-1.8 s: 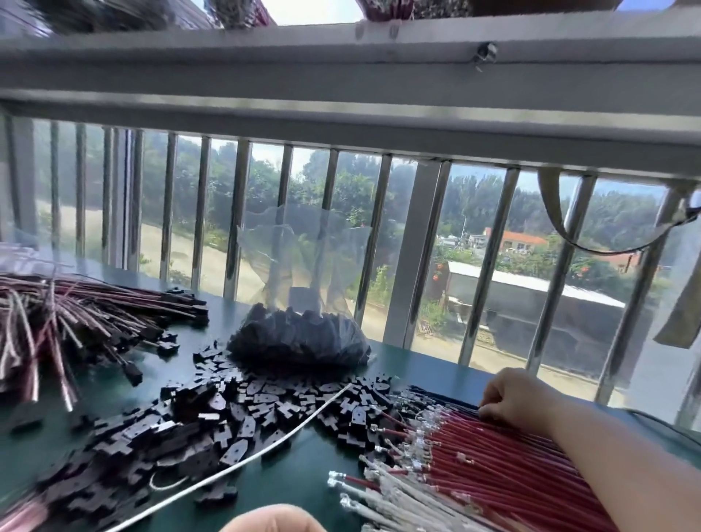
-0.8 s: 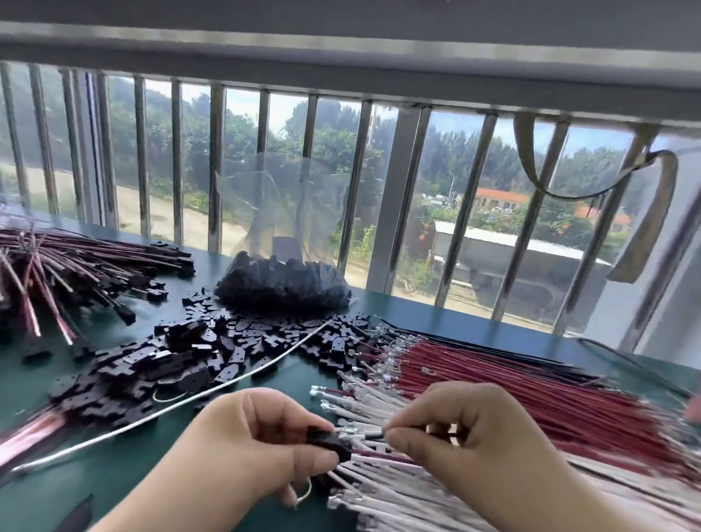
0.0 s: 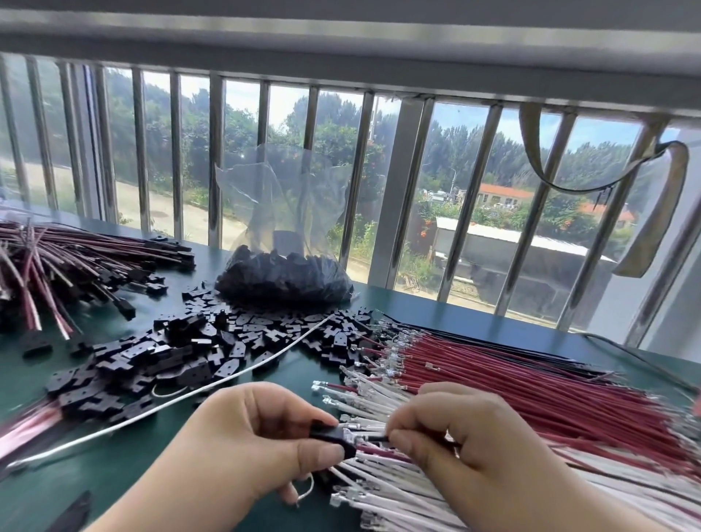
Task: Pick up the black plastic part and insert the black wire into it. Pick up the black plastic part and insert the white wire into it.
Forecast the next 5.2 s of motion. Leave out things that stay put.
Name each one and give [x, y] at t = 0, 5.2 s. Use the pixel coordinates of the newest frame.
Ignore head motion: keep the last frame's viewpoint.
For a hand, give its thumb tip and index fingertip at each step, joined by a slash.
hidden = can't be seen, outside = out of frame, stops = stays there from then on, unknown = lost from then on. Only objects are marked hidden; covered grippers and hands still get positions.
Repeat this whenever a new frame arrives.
left hand: [342, 502]/[344, 443] [431, 398]/[426, 405]
right hand: [381, 438]/[377, 443] outside

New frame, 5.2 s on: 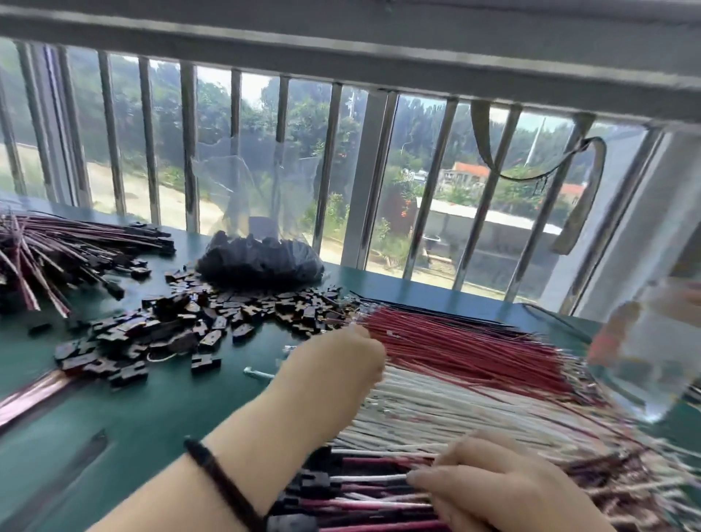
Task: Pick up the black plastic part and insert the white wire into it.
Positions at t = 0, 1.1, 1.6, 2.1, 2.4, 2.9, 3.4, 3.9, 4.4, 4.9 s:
black plastic connector: hidden [249, 379] [364, 388] [433, 378] [440, 394] [392, 373] [399, 380] [396, 379] [402, 401] [406, 403]
white wire: hidden [423, 461] [448, 404] [461, 388] [462, 402] [491, 355] [436, 387] [431, 395] [420, 416] [413, 415]
left hand: [373, 349]/[372, 356] [252, 363]/[272, 349] [354, 373]/[350, 358] [429, 398]/[436, 369] [467, 449]/[465, 379] [391, 397]/[400, 376] [413, 428]/[424, 372] [418, 420]/[417, 371] [423, 432]/[427, 393] [398, 378]/[414, 406]
right hand: [417, 489]/[401, 513] [405, 452]/[392, 431] [402, 408]/[391, 383] [414, 388]/[420, 385] [407, 431]/[449, 430] [469, 367]/[468, 333] [440, 395]/[440, 396] [438, 396]/[432, 393] [410, 421]/[428, 418] [419, 421]/[427, 437]

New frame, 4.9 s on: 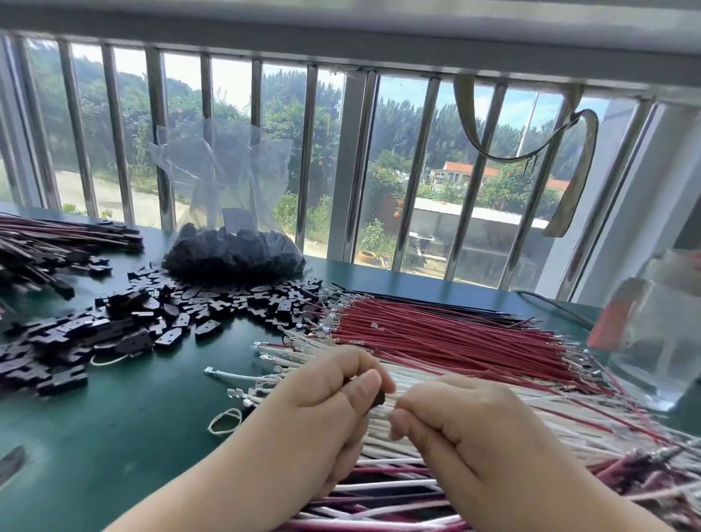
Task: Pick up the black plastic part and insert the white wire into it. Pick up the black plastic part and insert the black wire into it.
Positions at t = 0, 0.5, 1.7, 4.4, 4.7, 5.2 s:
black plastic connector: [378, 397] [355, 389] [324, 370] hidden [317, 389] [319, 392]
red wire: hidden hidden [376, 342] hidden [465, 401] [406, 401]
left hand: [370, 369]/[387, 401] [351, 367]/[357, 393] [318, 339]/[321, 361] unknown
right hand: [392, 419]/[406, 437] [393, 348]/[396, 391] [385, 370]/[368, 353] unknown

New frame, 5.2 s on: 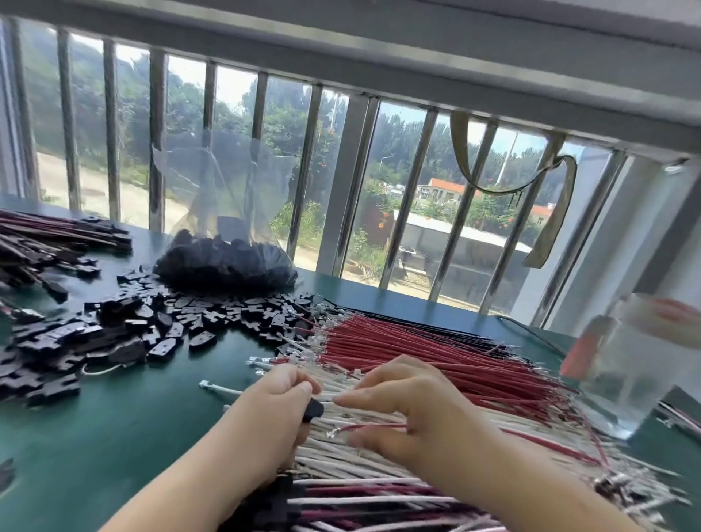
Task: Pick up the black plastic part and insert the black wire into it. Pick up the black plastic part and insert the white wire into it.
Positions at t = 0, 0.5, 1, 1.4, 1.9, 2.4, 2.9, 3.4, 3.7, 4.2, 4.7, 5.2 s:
black plastic connector: [313, 410] [326, 389] [330, 388] [334, 388] [334, 385] [337, 387] [336, 395] [344, 403] [343, 401] [343, 415] hidden hidden
red wire: [400, 426] [423, 383] [417, 392] [427, 404] [377, 385] [380, 386] [373, 400] [372, 406] [363, 404] [364, 420] hidden hidden
left hand: [297, 376]/[318, 385] [318, 359]/[339, 369] [321, 351]/[345, 367] [322, 351]/[344, 364] [324, 349]/[345, 367] [327, 364]/[345, 369] [327, 353]/[341, 377] [337, 352]/[348, 386] [342, 365]/[346, 381] [334, 377]/[346, 392] unknown
right hand: [338, 439]/[322, 396] [372, 364]/[361, 367] [360, 395]/[357, 388] [359, 394]/[358, 382] [385, 380]/[377, 370] [384, 380]/[380, 391] [372, 398]/[370, 410] [369, 414]/[379, 427] [362, 406]/[348, 408] [354, 427]/[372, 459] unknown

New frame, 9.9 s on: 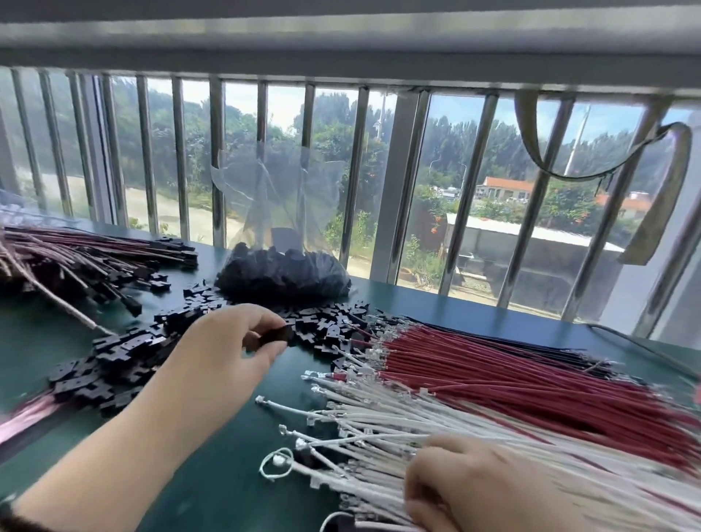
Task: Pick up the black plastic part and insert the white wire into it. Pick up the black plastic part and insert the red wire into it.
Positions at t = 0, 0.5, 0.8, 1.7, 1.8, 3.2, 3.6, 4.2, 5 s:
black plastic connector: [276, 336] [319, 377] [317, 375] [336, 372] [336, 370] [340, 416] [344, 434] [311, 407] [307, 405]
white wire: hidden [440, 384] [422, 363] [442, 395] [444, 390] [359, 431] [370, 444] [391, 442] [395, 436]
red wire: hidden hidden hidden hidden hidden hidden hidden [418, 388] [461, 378]
left hand: [285, 339]/[290, 333] [335, 401]/[341, 361] [327, 407]/[334, 375] [340, 467]/[357, 372] [341, 457]/[355, 369] [345, 458]/[362, 411] [338, 512]/[360, 471] [310, 440]/[322, 432] [304, 436]/[322, 420]
right hand: [384, 469]/[379, 472] [436, 400]/[438, 428] [415, 376]/[387, 332] [364, 422]/[371, 417] [383, 417]/[376, 418] [342, 451]/[331, 434] [353, 451]/[404, 479] [405, 396]/[410, 390] [414, 388]/[410, 388]

